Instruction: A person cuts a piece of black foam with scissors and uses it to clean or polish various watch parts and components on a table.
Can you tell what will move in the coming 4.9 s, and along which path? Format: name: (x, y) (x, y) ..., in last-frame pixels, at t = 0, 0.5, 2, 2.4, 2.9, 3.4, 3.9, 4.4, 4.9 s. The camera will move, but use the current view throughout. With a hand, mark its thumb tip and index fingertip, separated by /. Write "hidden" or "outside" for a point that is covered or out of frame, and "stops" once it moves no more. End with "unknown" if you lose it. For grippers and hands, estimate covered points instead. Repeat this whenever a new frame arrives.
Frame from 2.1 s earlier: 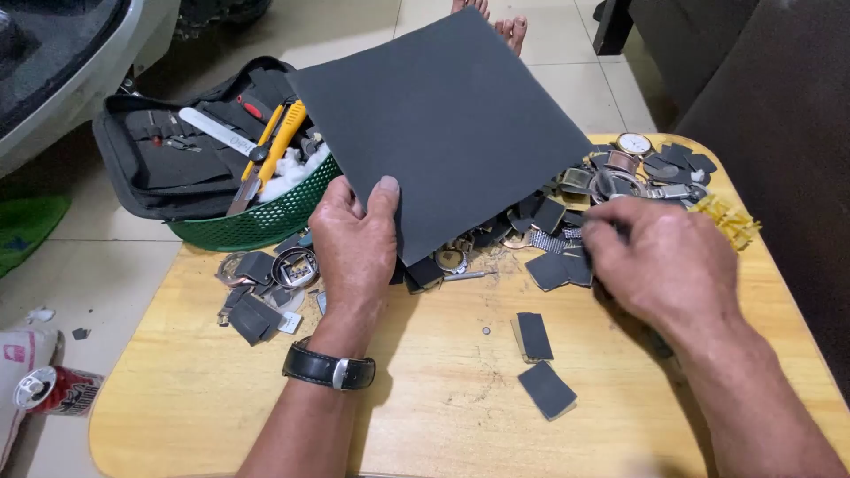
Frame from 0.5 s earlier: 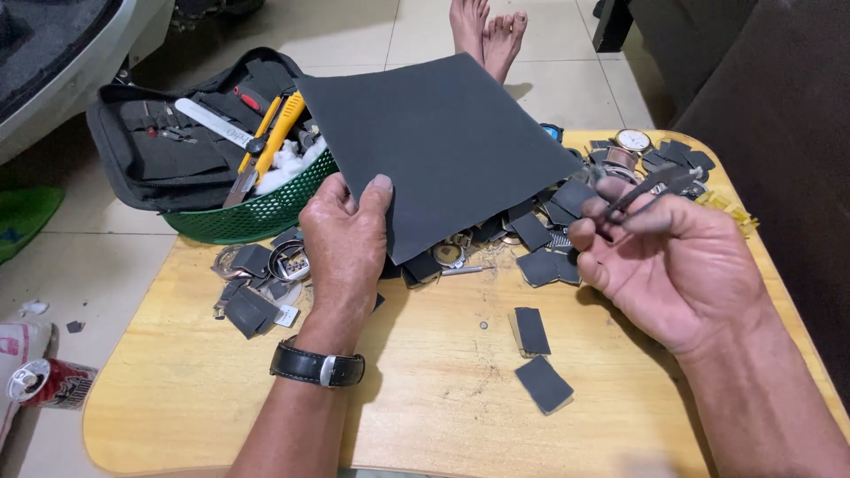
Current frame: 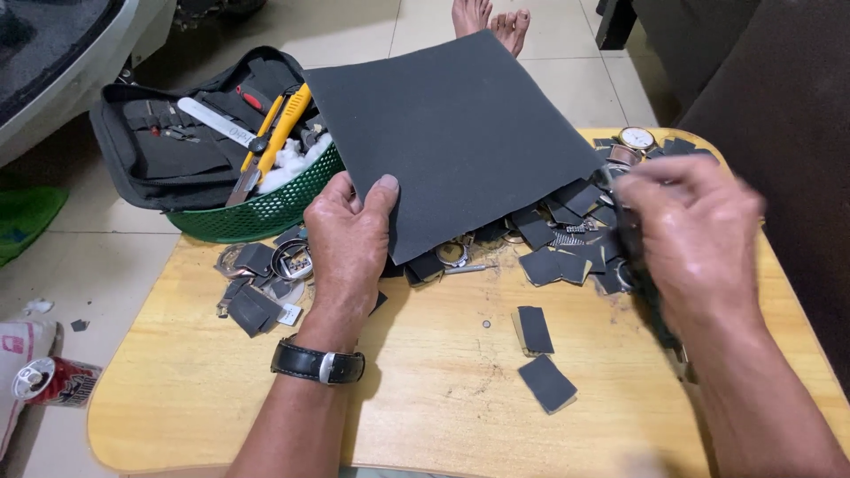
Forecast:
large black sandpaper sheet: (445, 139) (456, 120) (479, 145) (413, 180) (404, 173) (409, 170) (415, 164) stops
black thread snips: (622, 212) (676, 159) (636, 160) (570, 179) (564, 286) (549, 274) (548, 266) stops
small folded black sandpaper piece: (547, 384) (547, 384) (547, 384) (547, 384) (550, 401) stops
left hand: (385, 185)/(386, 177) (390, 189)/(386, 173) (300, 148)/(412, 145) (452, 206)/(459, 231) (446, 197)/(459, 202) (475, 210)/(467, 202) (482, 214)/(478, 204) (480, 216)/(474, 210) (481, 217)/(478, 216)
right hand: (626, 189)/(629, 175) (697, 164)/(679, 157) (609, 165)/(603, 176) (570, 166)/(553, 188) (564, 235)/(523, 246) (546, 246)/(510, 249) (538, 233)/(517, 259) (537, 239)/(514, 260) (536, 242)/(513, 253)

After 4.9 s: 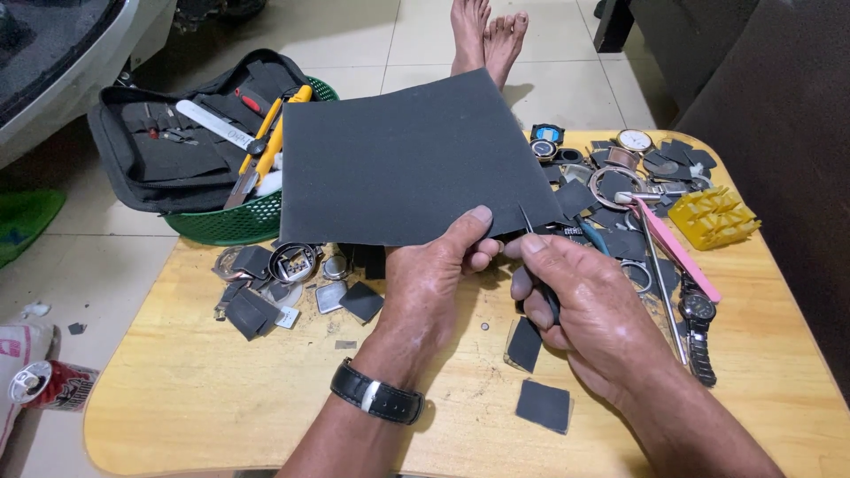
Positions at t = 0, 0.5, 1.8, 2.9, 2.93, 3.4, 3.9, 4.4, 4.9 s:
large black sandpaper sheet: (412, 163) (418, 164) (420, 158) (418, 157) (420, 158) (424, 155) (428, 151) (432, 151) (434, 145)
black thread snips: (539, 266) (539, 260) (528, 234) (531, 235) (533, 235) (535, 231) (535, 221) (538, 213) (542, 208)
left hand: (476, 219)/(473, 218) (482, 223)/(474, 218) (482, 226)/(480, 220) (483, 229)/(479, 233) (484, 229)/(480, 230) (489, 228)/(486, 233) (489, 231)/(486, 237) (491, 235)/(495, 250) (494, 233)/(491, 251)
right hand: (531, 244)/(508, 255) (533, 240)/(515, 257) (525, 251)/(505, 260) (526, 264)/(518, 270) (527, 264)/(519, 269) (532, 257)/(527, 260) (532, 255)/(528, 261) (537, 248)/(531, 259) (542, 245)/(543, 249)

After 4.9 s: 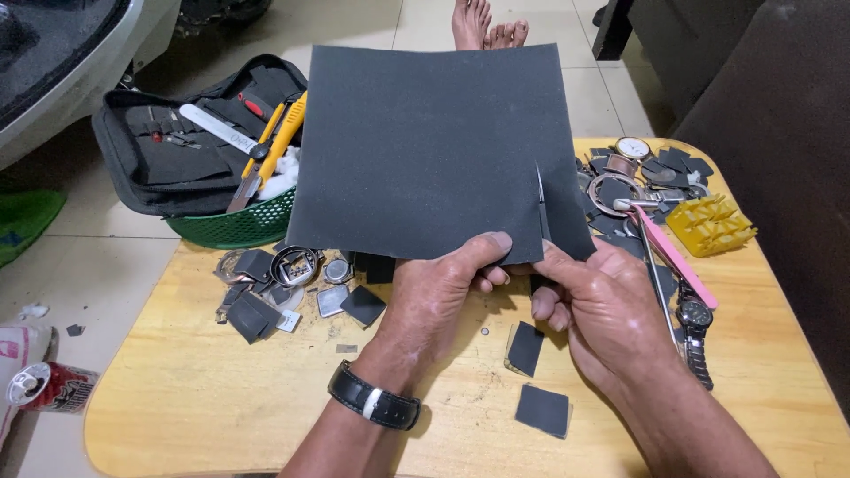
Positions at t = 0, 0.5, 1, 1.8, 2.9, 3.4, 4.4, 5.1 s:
black thread snips: (543, 215) (546, 209) (548, 203) (551, 195) (549, 181) (527, 180) (540, 183) (530, 170)
left hand: (496, 239)/(493, 257) (497, 250)/(498, 262) (496, 251)/(494, 261) (494, 255)/(498, 265) (487, 239)/(495, 239) (474, 231)/(474, 231) (491, 254)/(496, 262) (480, 244)/(474, 248)
right hand: (543, 252)/(544, 255) (549, 241)/(540, 246) (548, 233)/(532, 235) (551, 224)/(544, 225) (561, 214)/(558, 231) (549, 221)/(538, 236) (544, 220)/(539, 229) (548, 225)/(542, 195)

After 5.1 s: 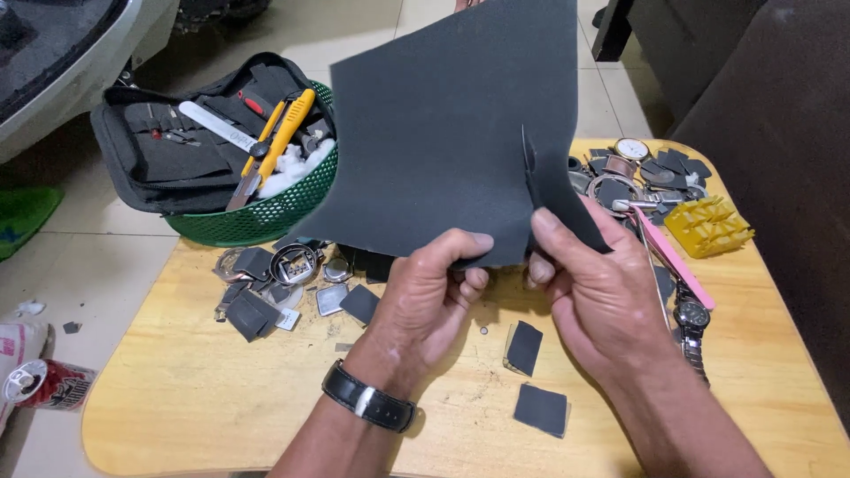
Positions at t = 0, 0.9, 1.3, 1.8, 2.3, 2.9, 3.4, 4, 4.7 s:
large black sandpaper sheet: (449, 139) (437, 169) (437, 162) (435, 165) (440, 165) (447, 165) (449, 169) (450, 176) (444, 185)
black thread snips: (530, 170) (536, 190) (542, 190) (544, 191) (551, 188) (558, 186) (566, 180) (569, 177) (571, 173)
left hand: (479, 243)/(474, 247) (489, 259)/(495, 267) (493, 260)/(499, 276) (494, 263)/(499, 270) (497, 269)/(501, 275) (502, 279)/(505, 290) (501, 288)/(504, 313) (500, 313)/(502, 330) (505, 334)/(500, 344)
right hand: (547, 224)/(541, 195) (541, 227)/(545, 234) (538, 225)/(533, 233) (541, 225)/(535, 228) (551, 214)/(547, 227) (558, 207)/(558, 218) (565, 200)/(565, 215) (568, 198)/(569, 205) (571, 191)/(567, 205)

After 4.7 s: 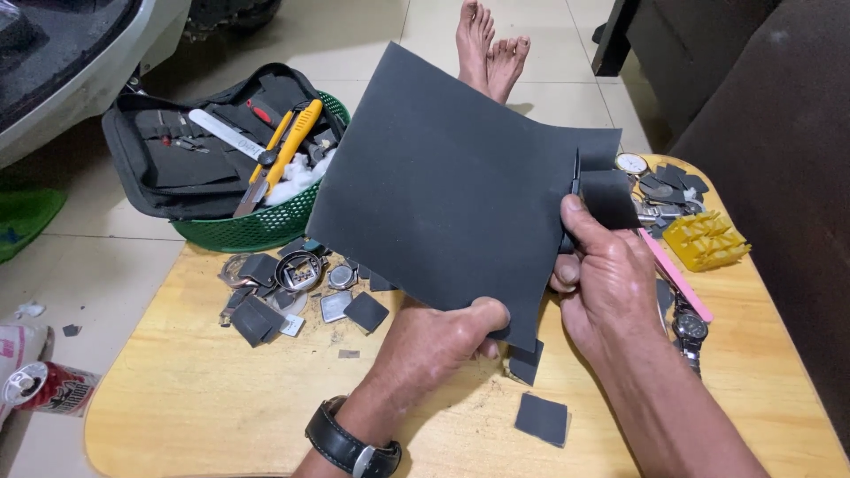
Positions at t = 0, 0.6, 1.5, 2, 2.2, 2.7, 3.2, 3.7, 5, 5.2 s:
large black sandpaper sheet: (449, 193) (439, 208) (375, 211) (196, 141) (188, 130) (176, 131) (155, 134) (155, 134) (157, 112) (185, 113)
black thread snips: (575, 183) (574, 182) (554, 208) (528, 237) stops
long sandpaper strip with tan backing: hidden (627, 227) (638, 262) stops
yellow utility knife: (290, 146) (290, 146) (290, 146) (290, 146) (290, 146) (290, 146) (317, 116) (317, 109) (294, 90) (292, 91)
left hand: (508, 340)/(503, 351) (487, 337)/(485, 353) (456, 345)/(462, 323) (278, 163)/(274, 186) (227, 170)/(215, 188) (164, 149)/(16, 138) (311, 140)/(290, 114) (302, 123)/(298, 98) (278, 51)/(286, 56) (270, 46)/(278, 52)
right hand: (575, 201)/(570, 215) (575, 193)/(581, 203) (559, 199)/(541, 211) (522, 215)/(515, 218) (522, 215)/(514, 226) stops

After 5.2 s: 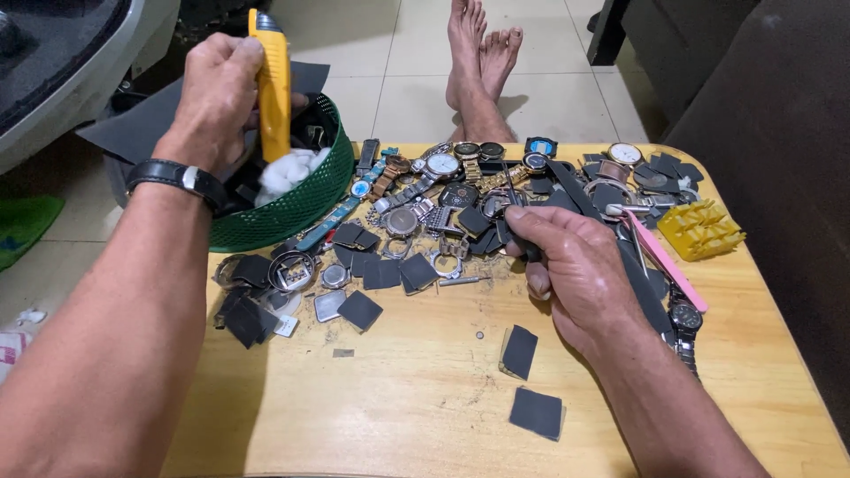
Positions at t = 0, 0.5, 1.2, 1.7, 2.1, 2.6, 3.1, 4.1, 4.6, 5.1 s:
large black sandpaper sheet: (166, 117) (199, 86) (175, 110) stops
black thread snips: (522, 232) (522, 233) (524, 229) (532, 228) (603, 163) (572, 221) (597, 193) (503, 217) (491, 235) (492, 233)
long sandpaper strip with tan backing: (627, 258) (627, 258) (627, 258) (627, 258) (627, 258) (579, 184) (539, 156) (458, 202) (451, 228) (471, 232)
yellow utility knife: (272, 90) (258, 122) (276, 122) (293, 136) stops
left hand: (253, 45)/(263, 51) (255, 84)/(257, 93) (293, 179)/(263, 106) (251, 134)/(230, 95) (325, 118)/(332, 120) (521, 242)/(523, 223) (540, 240)/(539, 224) (441, 224)/(460, 203) (443, 226)/(435, 208) (457, 234)/(452, 222)
right hand: (517, 213)/(511, 222) (518, 212)/(510, 220) (520, 211)/(514, 217) (530, 209)/(522, 210) (598, 186)/(622, 177) (601, 239)/(594, 231) (601, 196)/(608, 190) (517, 230)/(518, 250) (518, 253)/(501, 250) (517, 245)/(496, 247)

